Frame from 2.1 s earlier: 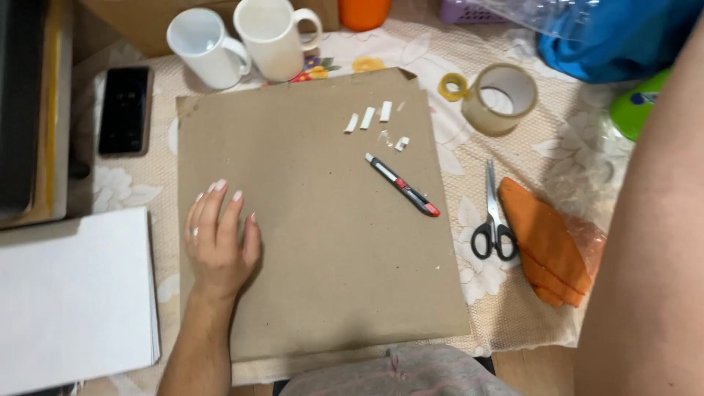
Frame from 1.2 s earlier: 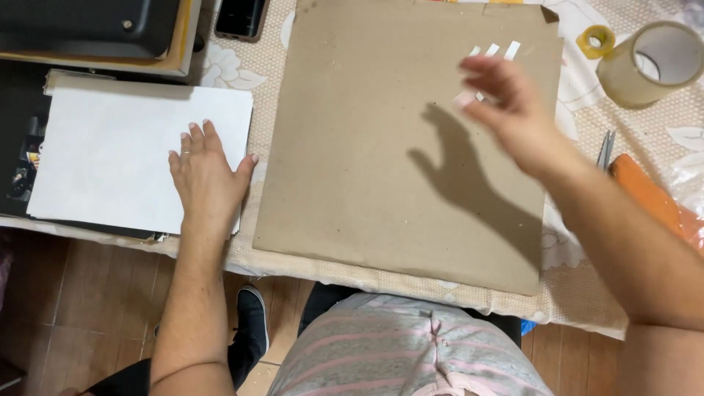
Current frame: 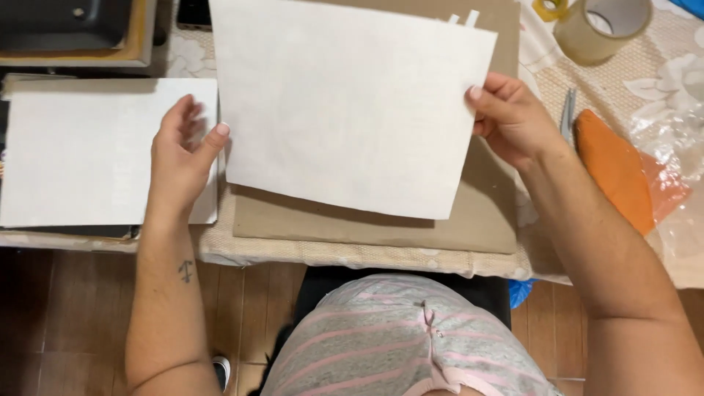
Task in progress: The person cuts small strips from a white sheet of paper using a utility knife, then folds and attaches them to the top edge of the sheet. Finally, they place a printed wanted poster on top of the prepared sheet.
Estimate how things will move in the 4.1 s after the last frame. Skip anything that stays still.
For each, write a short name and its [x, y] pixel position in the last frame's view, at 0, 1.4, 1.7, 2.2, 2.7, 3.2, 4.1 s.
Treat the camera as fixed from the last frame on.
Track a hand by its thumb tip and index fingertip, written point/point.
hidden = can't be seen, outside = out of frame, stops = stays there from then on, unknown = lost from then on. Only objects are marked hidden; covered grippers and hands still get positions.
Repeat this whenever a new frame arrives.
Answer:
white sheet of paper: [350, 110] [281, 82] [306, 93] [366, 115] [375, 87] stops
black and red utility knife: hidden [472, 100] [504, 86] [490, 126] [466, 138] [465, 135] [476, 164]
left hand: [225, 127]/[182, 98] [273, 161]/[255, 128] [277, 159]/[269, 128] [316, 124]/[314, 105] [362, 105]/[334, 70] [413, 128]/[414, 135] [402, 184]/[419, 136]
right hand: [459, 95]/[448, 88] [460, 105]/[474, 87] [490, 92]/[495, 82] [503, 113]/[483, 102] [465, 139]/[484, 116] [467, 147]/[468, 131] [482, 162]/[482, 152]

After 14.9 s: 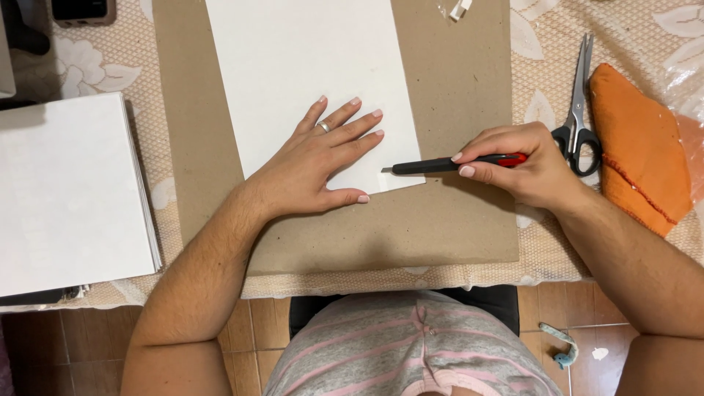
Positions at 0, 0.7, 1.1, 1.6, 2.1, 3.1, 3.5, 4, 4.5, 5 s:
white sheet of paper: [313, 74] [313, 74] [313, 74] [309, 73] [300, 79] [301, 85] stops
black and red utility knife: [455, 164] [457, 164] [456, 160] [472, 136] [451, 105] stops
left hand: [368, 200]/[383, 135] [368, 200]/[382, 135] [368, 200]/[382, 134] [372, 199]/[385, 135] [381, 190]/[383, 126] stops
right hand: [462, 173]/[457, 161] [464, 169]/[459, 158] [464, 166]/[460, 155] [472, 155]/[469, 140] [406, 166]/[414, 154] [400, 168]/[403, 162] [394, 164]/[397, 163] [395, 169]/[398, 161] [391, 169]/[394, 164] [390, 175]/[394, 172]

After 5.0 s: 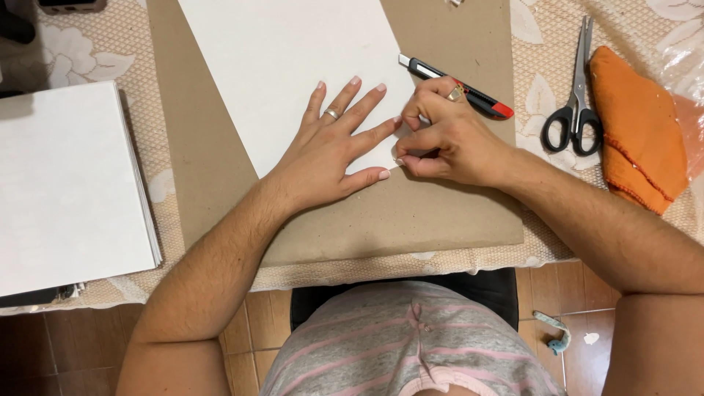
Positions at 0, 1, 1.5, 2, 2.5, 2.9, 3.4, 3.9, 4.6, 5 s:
left hand: [389, 173]/[399, 123] [386, 157]/[406, 135] stops
right hand: [396, 159]/[400, 155] [395, 160]/[395, 155] [402, 168]/[402, 162] [398, 167]/[397, 158] [397, 167]/[399, 152] [396, 166]/[403, 154] [397, 169]/[405, 162] [399, 172]/[405, 166] [401, 178]/[407, 174] [400, 202]/[407, 188]

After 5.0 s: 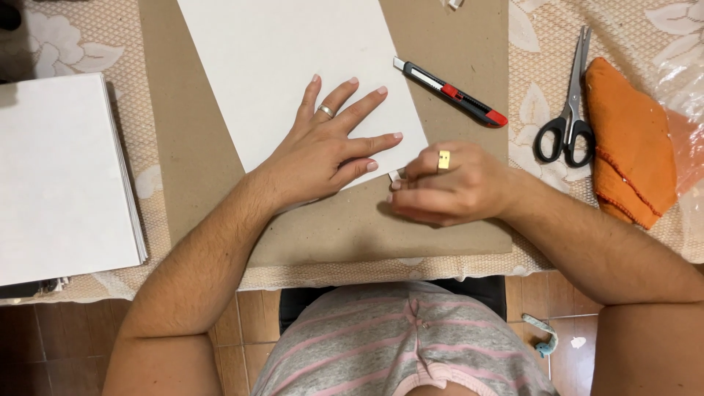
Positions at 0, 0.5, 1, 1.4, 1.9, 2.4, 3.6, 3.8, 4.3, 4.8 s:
white sheet of paper: [303, 70] [303, 70] [303, 70] [303, 79] [316, 67] stops
black and red utility knife: [451, 91] [451, 91] [451, 91] [447, 92] [408, 129] [398, 132] [397, 135] [397, 137] [398, 137] [402, 131]
left hand: [376, 165]/[401, 141] [374, 165]/[400, 142] [373, 164]/[393, 125] [296, 202]/[313, 128] [328, 182]/[333, 107] [328, 182]/[338, 122] [328, 181]/[339, 121] unknown
right hand: [388, 209]/[396, 195] [388, 247]/[393, 232] [414, 135]/[410, 129] [438, 99]/[452, 78] [412, 127]/[404, 110] [401, 141]/[395, 125] [401, 150]/[391, 133] [402, 148]/[392, 132] stops

